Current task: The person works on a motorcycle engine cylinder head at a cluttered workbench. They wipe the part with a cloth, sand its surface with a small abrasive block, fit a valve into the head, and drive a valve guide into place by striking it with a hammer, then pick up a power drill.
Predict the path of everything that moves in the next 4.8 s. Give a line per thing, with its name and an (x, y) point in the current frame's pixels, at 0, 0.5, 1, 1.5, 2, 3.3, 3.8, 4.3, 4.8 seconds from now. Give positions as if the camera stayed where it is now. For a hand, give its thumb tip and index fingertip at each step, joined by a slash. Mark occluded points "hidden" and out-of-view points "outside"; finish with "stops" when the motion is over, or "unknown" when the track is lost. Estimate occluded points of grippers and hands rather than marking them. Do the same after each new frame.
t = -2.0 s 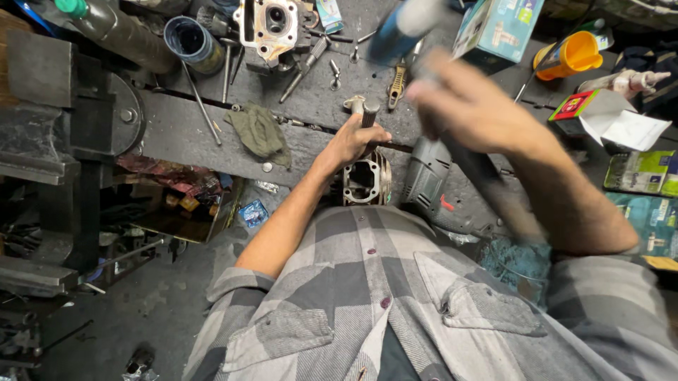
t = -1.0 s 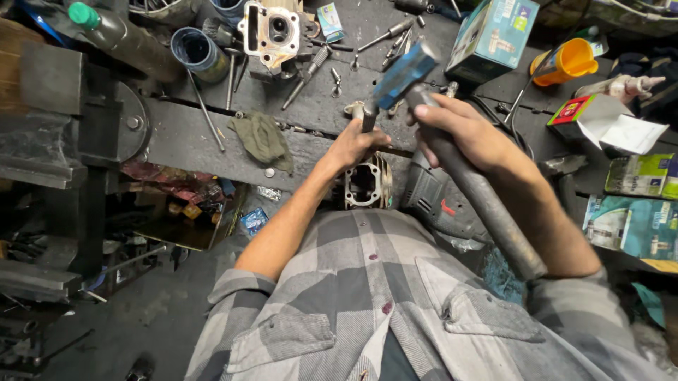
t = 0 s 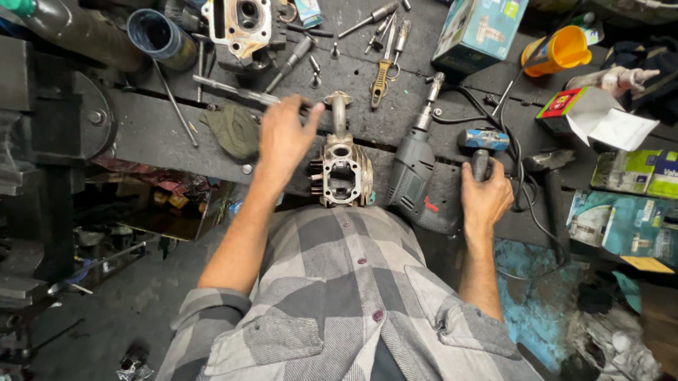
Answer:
blue-headed hammer: (480, 167) (467, 189) stops
cylinder head with intake pipe: (342, 173) (347, 172) (344, 145) (330, 160) (337, 160) (339, 154) (342, 153) (345, 149) (346, 147)
small engine valve: (316, 77) (316, 77) (316, 77) (316, 77) (351, 89) (338, 155) (341, 155) stops
left hand: (321, 110)/(308, 112) (354, 117)/(336, 115) (315, 205)/(309, 181) (295, 231)/(290, 190) (305, 180)/(306, 167) (317, 187)/(320, 168) (319, 180)/(318, 172) (323, 179)/(318, 173) (325, 177)/(323, 170)
right hand: (466, 166)/(488, 162) (444, 130)/(445, 122) (389, 78)/(387, 68) (329, 64)/(328, 44) (356, 96)/(365, 94) (343, 174)/(337, 157) (344, 173)/(343, 160) (339, 181)/(341, 158) (347, 171)/(346, 151)

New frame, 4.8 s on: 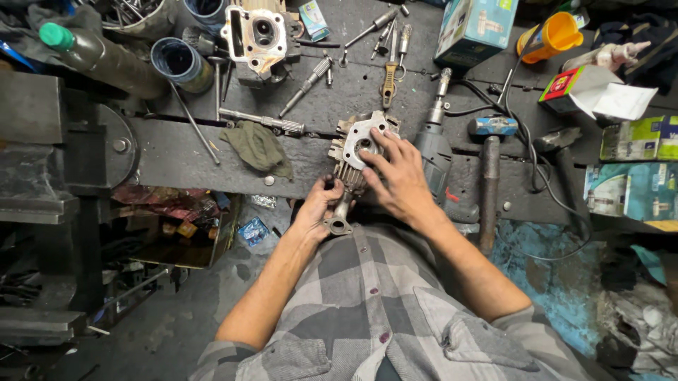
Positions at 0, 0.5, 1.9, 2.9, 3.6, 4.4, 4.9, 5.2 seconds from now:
cylinder head with intake pipe: (362, 148) (361, 150) (361, 152) (358, 157) (363, 147) (350, 151) stops
small engine valve: (363, 150) (361, 151) hidden (360, 156) hidden hidden hidden (348, 19)
left hand: (342, 181)/(339, 175) (342, 187)/(335, 180) (342, 182)/(337, 177) (341, 192)/(339, 178) (344, 184)/(342, 176) (284, 161)/(290, 155) (279, 188)/(275, 172) (272, 176)/(285, 169)
right hand: (367, 169)/(365, 150) (363, 163)/(363, 151) (359, 153)/(368, 136) (362, 153)/(373, 147) (360, 165)/(366, 149) (370, 31)/(373, 6) (346, 12)/(357, 5) (368, 143)/(367, 115)

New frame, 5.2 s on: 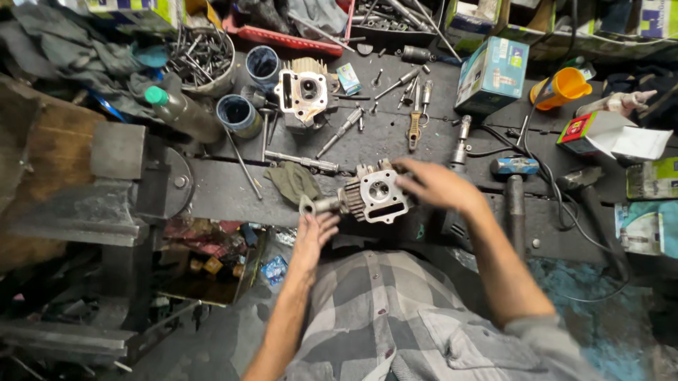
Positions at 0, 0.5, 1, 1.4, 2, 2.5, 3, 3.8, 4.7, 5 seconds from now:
blue-headed hammer: (515, 199) (515, 199) (515, 199) (515, 199) (515, 199) (515, 199) (556, 193) (559, 274) (654, 350) (540, 336)
cylinder head with intake pipe: (375, 194) (392, 209) (392, 196) (391, 196) (392, 196) (395, 197) (402, 194) stops
tapered knurled steel punch: (340, 132) (340, 132) (340, 132) (348, 122) (372, 164) (385, 189) (398, 192) (409, 182) (411, 175) (409, 174)
left hand: (307, 212)/(318, 207) (386, 178)/(387, 160) (382, 158)/(386, 150) (342, 133)/(342, 114) (388, 174)/(390, 153) (381, 201)/(398, 181) (388, 203)/(404, 185) (388, 191)/(413, 174) (391, 183)/(410, 168) (391, 181)/(410, 164)
right hand: (397, 182)/(395, 158) (396, 244)/(409, 230) (373, 233)/(424, 178) (376, 230)/(421, 179) (377, 229)/(423, 177) (377, 229)/(423, 177) (491, 193)/(523, 179) (507, 219)/(489, 214) (553, 245)/(518, 241) (460, 209)/(459, 202)

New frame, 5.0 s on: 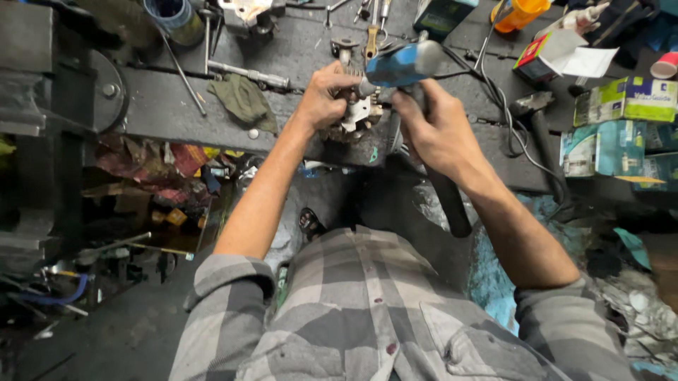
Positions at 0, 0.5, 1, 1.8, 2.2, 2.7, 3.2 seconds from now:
blue-headed hammer: (422, 122) (415, 129) (423, 123) (402, 125) (406, 123) (403, 122) (461, 144)
tapered knurled steel punch: (361, 89) (351, 90) (359, 83) (344, 86) (347, 87) (345, 88) (347, 115)
left hand: (343, 98)/(362, 78) (344, 93)/(361, 76) (344, 93)/(359, 76) (346, 89)/(361, 75) (342, 92)/(358, 76) (343, 94)/(356, 81) (340, 125)/(361, 108)
right hand: (399, 100)/(401, 98) (390, 104)/(390, 108) (407, 109)/(403, 123) (374, 99)/(376, 106) (381, 96)/(385, 97) (376, 100)/(379, 99) (437, 113)/(440, 113)

